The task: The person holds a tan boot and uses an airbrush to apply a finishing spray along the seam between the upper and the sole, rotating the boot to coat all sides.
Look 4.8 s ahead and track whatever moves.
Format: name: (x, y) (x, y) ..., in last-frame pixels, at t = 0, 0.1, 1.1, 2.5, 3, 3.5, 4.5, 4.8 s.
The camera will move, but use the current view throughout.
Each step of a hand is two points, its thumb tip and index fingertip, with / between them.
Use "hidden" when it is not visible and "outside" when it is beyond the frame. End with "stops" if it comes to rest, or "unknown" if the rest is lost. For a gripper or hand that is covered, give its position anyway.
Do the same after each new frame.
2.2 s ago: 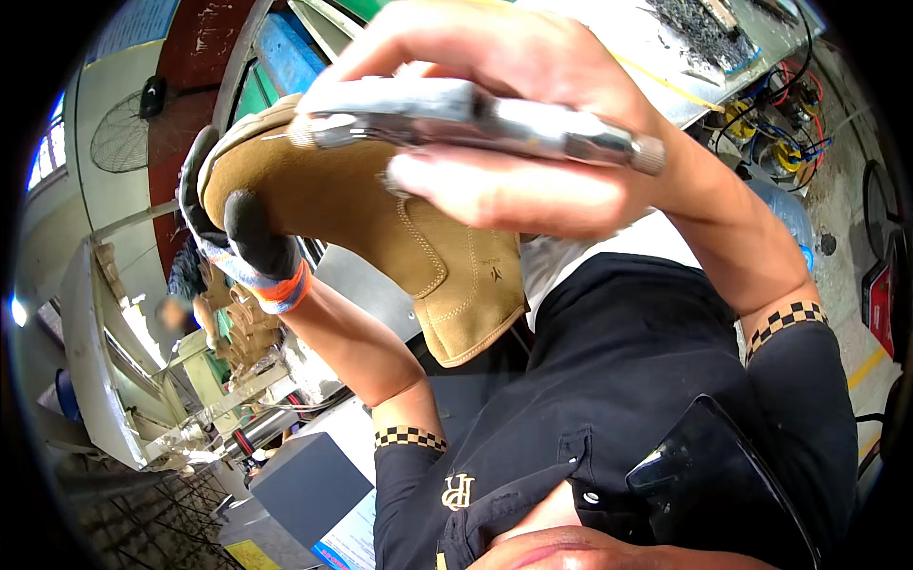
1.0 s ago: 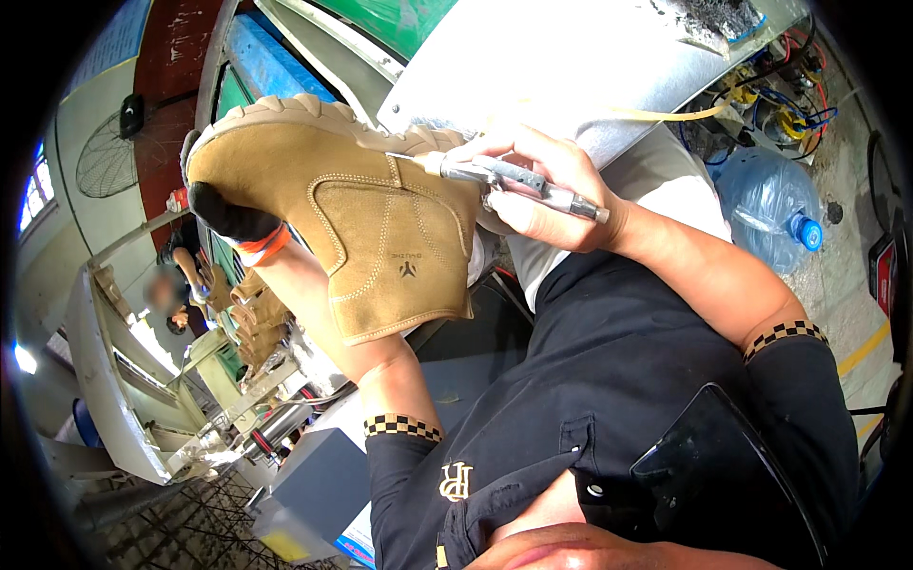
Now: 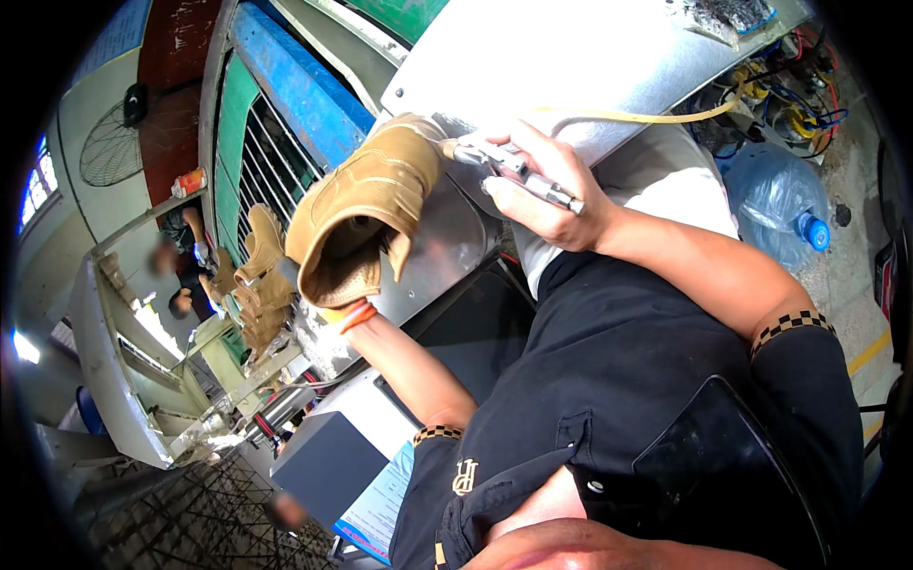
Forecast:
silver airbrush with yellow hose: (509, 170) (496, 170) (499, 203) (608, 174) (621, 191) (592, 181) (539, 167) (587, 160)
tan suede boot: (368, 207) (364, 204) (394, 206) (416, 188) (420, 190) (413, 227) (408, 244) (410, 246)
left hand: (288, 267)/(297, 234) (308, 279)/(317, 251) (429, 300)/(470, 267) (481, 153)/(579, 140) (475, 219)/(526, 177) (346, 302)/(317, 263) (325, 307)/(320, 282) (321, 309)/(316, 284)
right hand: (498, 191)/(473, 152) (487, 192)/(462, 153) (492, 218)/(465, 177) (594, 198)/(577, 159) (610, 216)/(580, 160) outside (513, 178)/(494, 139) (550, 168)/(531, 133)

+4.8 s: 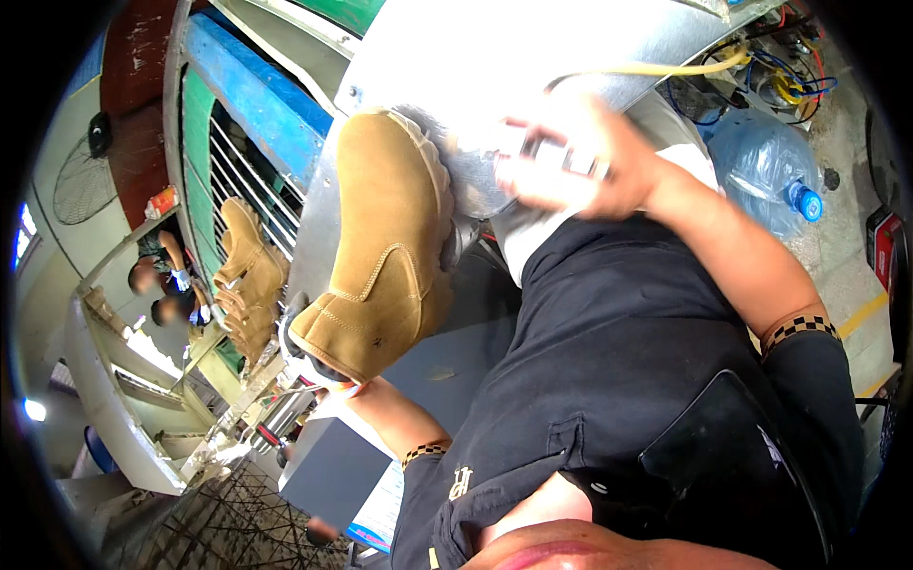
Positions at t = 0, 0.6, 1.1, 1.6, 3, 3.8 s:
silver airbrush with yellow hose: (559, 151) outside outside outside (554, 39) (210, 280)
tan suede boot: (245, 245) hidden hidden (253, 251) (333, 299) (315, 264)
right hand: (518, 163)/(494, 126) outside outside outside (544, 72)/(520, 60) (230, 351)/(129, 308)

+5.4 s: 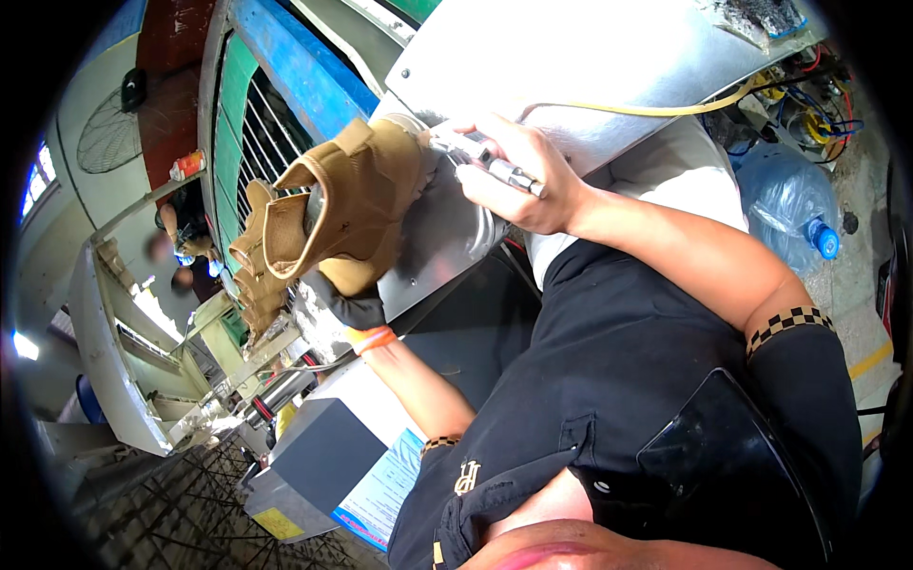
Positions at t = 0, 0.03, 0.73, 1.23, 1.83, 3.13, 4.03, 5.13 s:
silver airbrush with yellow hose: (482, 157) (478, 160) (496, 180) (579, 173) (654, 187) (690, 19) (686, 8) (696, 0)
tan suede boot: (349, 199) (350, 205) (382, 185) (403, 174) (418, 173) (442, 203) outside hidden
tan suede boot: (253, 228) (253, 228) (253, 228) (253, 228) (253, 228) (253, 228) (253, 228) (340, 244)
left hand: (347, 258)/(330, 226) (360, 266)/(341, 234) (421, 289)/(472, 261) (441, 252)/(527, 221) (477, 189)/(598, 181) (338, 290)/(324, 253) (275, 53)/(261, 54) (403, 285)/(387, 269)
right hand: (468, 181)/(449, 139) (463, 184)/(444, 141) (484, 204)/(461, 157) (563, 197)/(537, 165) (631, 205)/(598, 167) (653, 24)/outside (670, 15)/outside outside

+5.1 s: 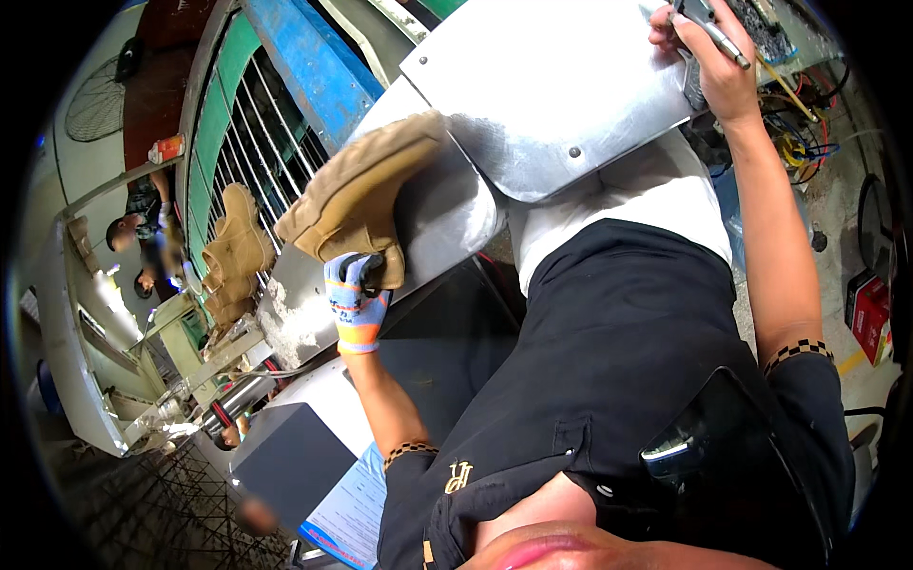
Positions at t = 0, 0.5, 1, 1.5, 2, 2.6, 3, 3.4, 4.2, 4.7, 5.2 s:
silver airbrush with yellow hose: (706, 26) (688, 25) (599, 119) outside (500, 59) (551, 121) (558, 128) (500, 129) (519, 177) (571, 183) (645, 152)
tan suede boot: (359, 192) (426, 224) (393, 172) (405, 209) (378, 149) (383, 146) (388, 158) (355, 170) (448, 139) (526, 123) (470, 143)
left hand: (386, 278)/(372, 258) (402, 148)/(351, 96) (178, 192)/(188, 121) (152, 192)/(149, 96) (187, 102)/(209, 42) (211, 100)/(246, 75) (226, 168)/(256, 141) (298, 255)/(308, 227) (415, 296)/(452, 270) (444, 263)/(505, 234) (491, 204)/(589, 191)
right hand: (681, 20)/outside (659, 41)/(650, 10) (581, 137)/(552, 104) (319, 58)/outside (462, 74)/(412, 17) (534, 139)/(503, 104) (534, 145)/(517, 124) (475, 143)/(462, 109) (511, 190)/(481, 149) (561, 205)/(533, 163) (627, 195)/(625, 189)

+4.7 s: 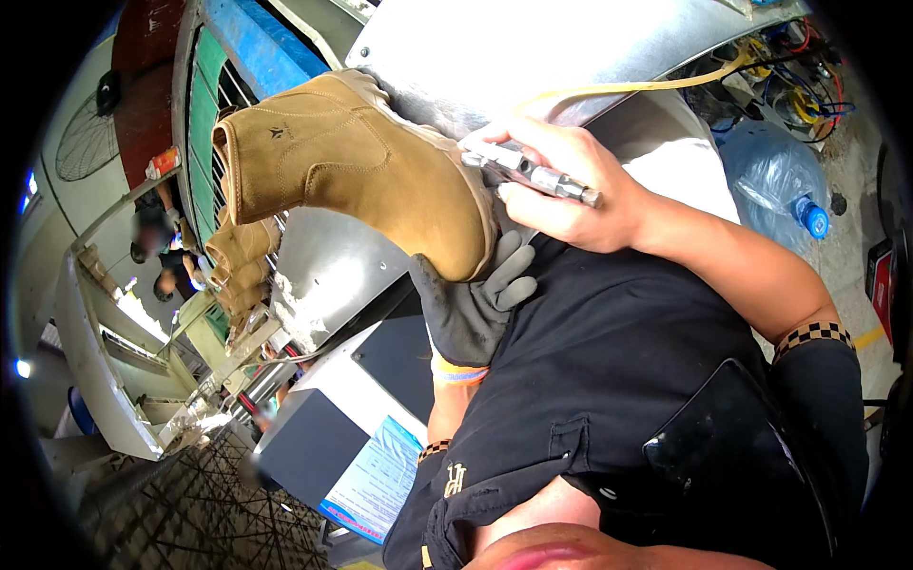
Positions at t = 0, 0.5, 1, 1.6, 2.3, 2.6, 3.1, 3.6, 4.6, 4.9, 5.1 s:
silver airbrush with yellow hose: (525, 168) (603, 127) (624, 103) (598, 122) outside outside outside outside outside outside outside
tan suede boot: (364, 168) (374, 165) (383, 174) (388, 175) (305, 138) hidden hidden hidden hidden hidden hidden
tan suede boot: (240, 242) (240, 242) (240, 242) (240, 242) (240, 242) (240, 242) (240, 242) (240, 242) (252, 204) (252, 228) (370, 222)
left hand: (411, 260)/(478, 219) (444, 199)/(558, 169) (441, 109)/(587, 75) (290, 337)/(281, 237) (229, 116)/(205, 99) unknown
right hand: (515, 195)/(481, 150) (582, 181)/(582, 173) (585, 129)/(540, 73) (583, 142)/(554, 101) outside outside outside outside outside outside (410, 7)/outside

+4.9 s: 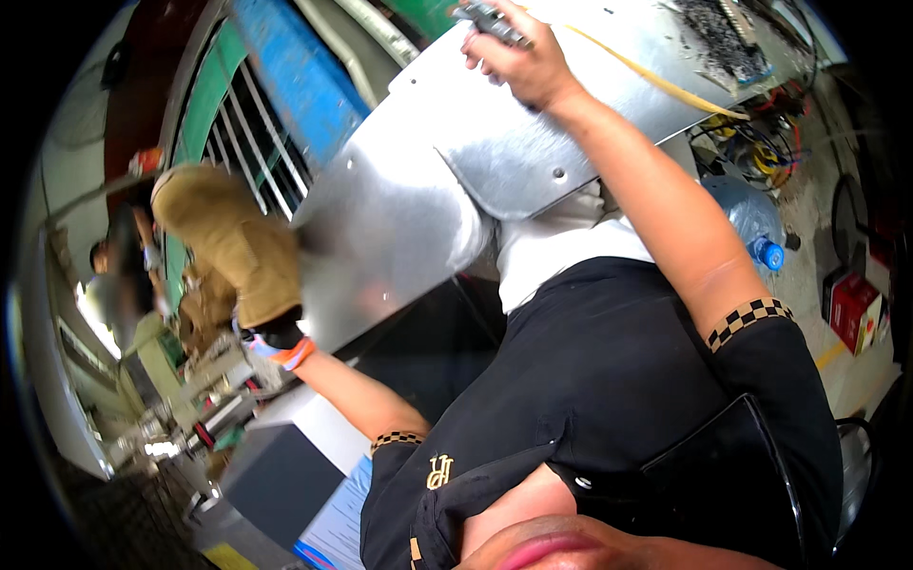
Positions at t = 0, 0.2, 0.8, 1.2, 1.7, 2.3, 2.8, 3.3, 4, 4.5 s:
silver airbrush with yellow hose: (492, 21) (496, 29) (638, 82) (637, 113) (458, 52) (556, 120) (571, 180) (548, 189) (522, 220) (552, 237)
tan suede boot: (235, 245) (368, 250) (376, 262) (376, 215) (404, 211) (391, 165) (368, 197) (344, 215) (363, 225) (382, 201)
left hand: (247, 306)/(244, 291) (363, 336)/(358, 312) (422, 260)/(355, 214) (188, 278)/(150, 188) (220, 148)/(184, 70) (180, 112)/(219, 34) (222, 128)/(244, 89) (260, 236)/(269, 210) (395, 329)/(431, 302) (436, 293)/(485, 261)
right hand: (473, 44)/(461, 21) (464, 50)/(452, 31) (612, 74)/(609, 47) (620, 125)/(607, 79) (381, 118)/(255, 42) (552, 148)/(514, 90) (566, 201)/(529, 154) (541, 207)/(515, 163) (510, 242)/(493, 191) (543, 254)/(515, 210)

